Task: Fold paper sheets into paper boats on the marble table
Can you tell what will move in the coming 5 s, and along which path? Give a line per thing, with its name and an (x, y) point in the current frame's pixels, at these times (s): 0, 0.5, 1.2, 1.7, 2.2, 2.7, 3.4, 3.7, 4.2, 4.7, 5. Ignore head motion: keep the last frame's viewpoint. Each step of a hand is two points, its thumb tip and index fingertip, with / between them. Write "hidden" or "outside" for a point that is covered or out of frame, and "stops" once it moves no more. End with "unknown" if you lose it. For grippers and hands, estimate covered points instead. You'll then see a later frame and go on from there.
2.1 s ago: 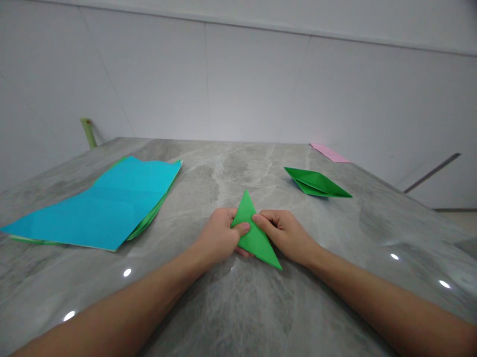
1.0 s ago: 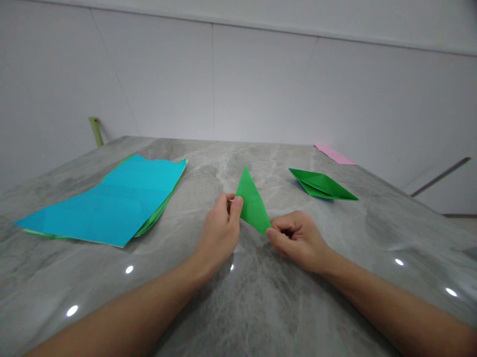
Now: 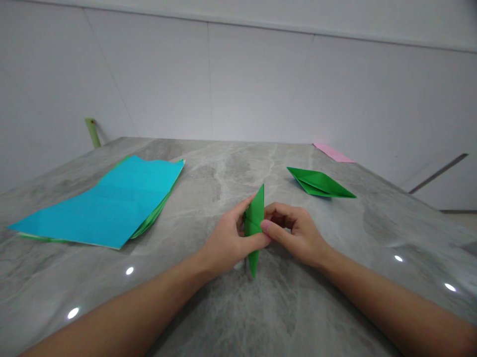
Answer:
bright green folded paper: (255, 227) (255, 223) (256, 221) (257, 217) (259, 217) (267, 225) (257, 216) (255, 212) (256, 223) (266, 212) (265, 215)
left hand: (273, 238)/(266, 198) (275, 239)/(268, 198) (269, 241)/(261, 187) (257, 232)/(260, 193) (259, 230)/(260, 196) (265, 235)/(268, 202) (253, 205)/(262, 204) (247, 208)/(250, 188) (247, 214)/(259, 197) (260, 212)/(265, 207) (268, 228)/(267, 214)
right hand: (259, 224)/(259, 228) (258, 227)/(249, 205) (259, 227)/(248, 203) (262, 220)/(250, 198) (262, 217)/(252, 212) (263, 217)/(262, 228) (264, 213)/(253, 194) (275, 218)/(257, 191) (257, 214)/(249, 217) (265, 201)/(261, 203) (264, 202)/(261, 205)

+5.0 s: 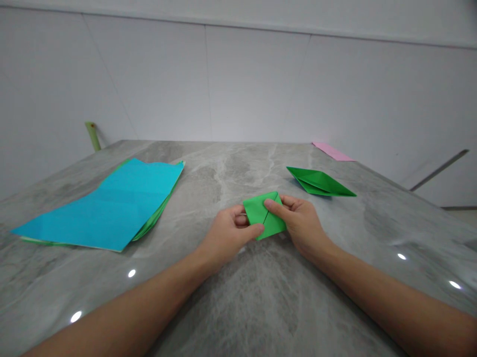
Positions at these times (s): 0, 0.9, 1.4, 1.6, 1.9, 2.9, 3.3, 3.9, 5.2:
bright green folded paper: (265, 215) (261, 220) (251, 232) (252, 230) (256, 225) (262, 249) (257, 217) (256, 211) (261, 221)
left hand: (268, 228)/(267, 214) (268, 227)/(265, 218) (253, 207)/(248, 220) (252, 205)/(243, 223) (249, 204)/(245, 225) (259, 225)/(247, 243) (256, 214)/(258, 210) (253, 213)/(254, 212) (257, 227)/(252, 246)
right hand: (263, 202)/(261, 205) (261, 207)/(260, 214) (253, 224)/(266, 234) (254, 221)/(268, 234) (258, 214)/(268, 230) (256, 222)/(276, 237) (259, 214)/(256, 219) (260, 217)/(261, 199) (254, 218)/(263, 231)

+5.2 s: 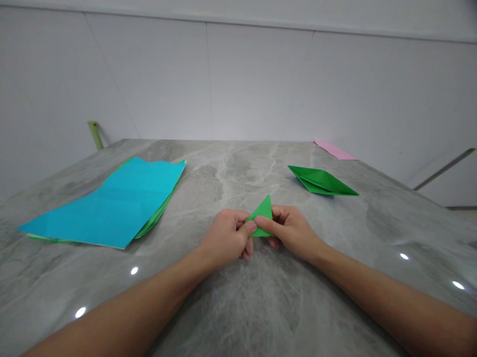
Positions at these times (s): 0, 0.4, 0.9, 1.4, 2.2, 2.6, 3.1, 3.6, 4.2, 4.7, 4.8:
bright green folded paper: (262, 220) (263, 223) (266, 233) (254, 232) (255, 253) (252, 254) (258, 227) (268, 216) (269, 218) (270, 222) (267, 217)
left hand: (259, 226)/(253, 244) (257, 229)/(250, 245) (265, 231)/(259, 248) (266, 219)/(259, 238) (259, 204)/(246, 239) (257, 201)/(246, 238) (260, 205)/(252, 238) (269, 232)/(266, 249) (262, 235)/(261, 251) (260, 235)/(258, 252) (255, 226)/(255, 244)
right hand: (255, 217)/(264, 230) (262, 209)/(269, 238) (265, 203)/(278, 230) (254, 234)/(271, 256) (247, 266)/(274, 295) (244, 272)/(277, 293) (259, 231)/(280, 258) (264, 205)/(273, 224) (264, 207)/(264, 217) (272, 195)/(281, 220) (268, 199)/(275, 223)

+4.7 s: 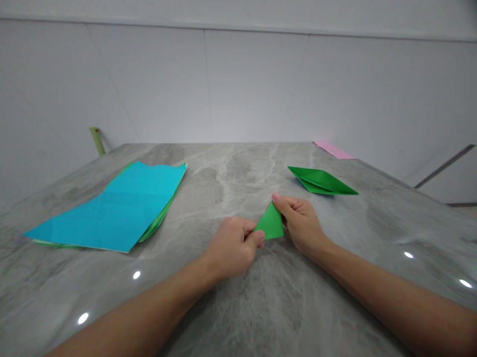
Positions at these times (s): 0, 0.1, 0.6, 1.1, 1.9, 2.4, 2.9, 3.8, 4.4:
bright green folded paper: (271, 223) (267, 218) (260, 219) (262, 222) (260, 221) (262, 214) (262, 213) (252, 201) (259, 208)
left hand: (261, 236)/(260, 253) (256, 227)/(256, 245) (255, 220)/(250, 244) (255, 223)/(253, 241) (256, 220)/(250, 240) (265, 227)/(260, 237) (261, 226)/(262, 239) (252, 207)/(253, 211) (268, 233)/(271, 223)
right hand: (272, 196)/(281, 220) (268, 200)/(276, 224) (252, 233)/(260, 235) (259, 216)/(274, 246) (255, 221)/(271, 258) (258, 218)/(277, 247) (259, 215)/(271, 243) (266, 214)/(249, 214) (256, 228)/(253, 204)

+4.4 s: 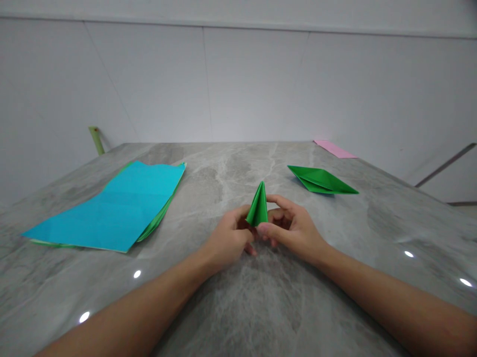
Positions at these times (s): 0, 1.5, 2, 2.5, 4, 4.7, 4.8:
bright green folded paper: (258, 207) (254, 214) (259, 219) (259, 223) (249, 202) (258, 254) (256, 257)
left hand: (267, 233)/(270, 222) (254, 207)/(259, 208) (258, 213)/(261, 216) (258, 215)/(261, 218) (205, 191)/(208, 194) (275, 226)/(278, 235) (282, 244)/(280, 238)
right hand: (255, 228)/(252, 203) (264, 213)/(258, 211) (266, 215)/(261, 210) (268, 216)/(263, 212) (294, 186)/(292, 195) (271, 203)/(271, 208) (270, 204)/(269, 207)

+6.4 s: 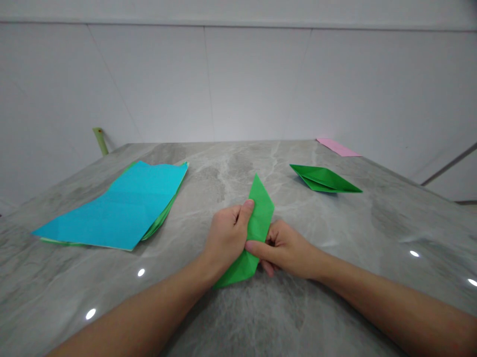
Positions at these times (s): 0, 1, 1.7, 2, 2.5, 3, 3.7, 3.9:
bright green folded paper: (251, 235) (253, 230) (252, 241) (253, 239) (254, 248) (253, 251) (241, 267) (237, 277)
left hand: (252, 201)/(244, 229) (250, 198)/(245, 223) (255, 204)/(249, 230) (270, 214)/(265, 229) (275, 226)/(273, 241) (274, 230)/(271, 244) (275, 227)/(272, 240) (281, 242)/(268, 255)
right hand: (244, 246)/(268, 274) (243, 247)/(259, 275) (252, 229)/(270, 258) (259, 222)/(276, 252) (262, 218)/(279, 247) (268, 204)/(280, 243) (263, 221)/(279, 244) (263, 221)/(281, 244)

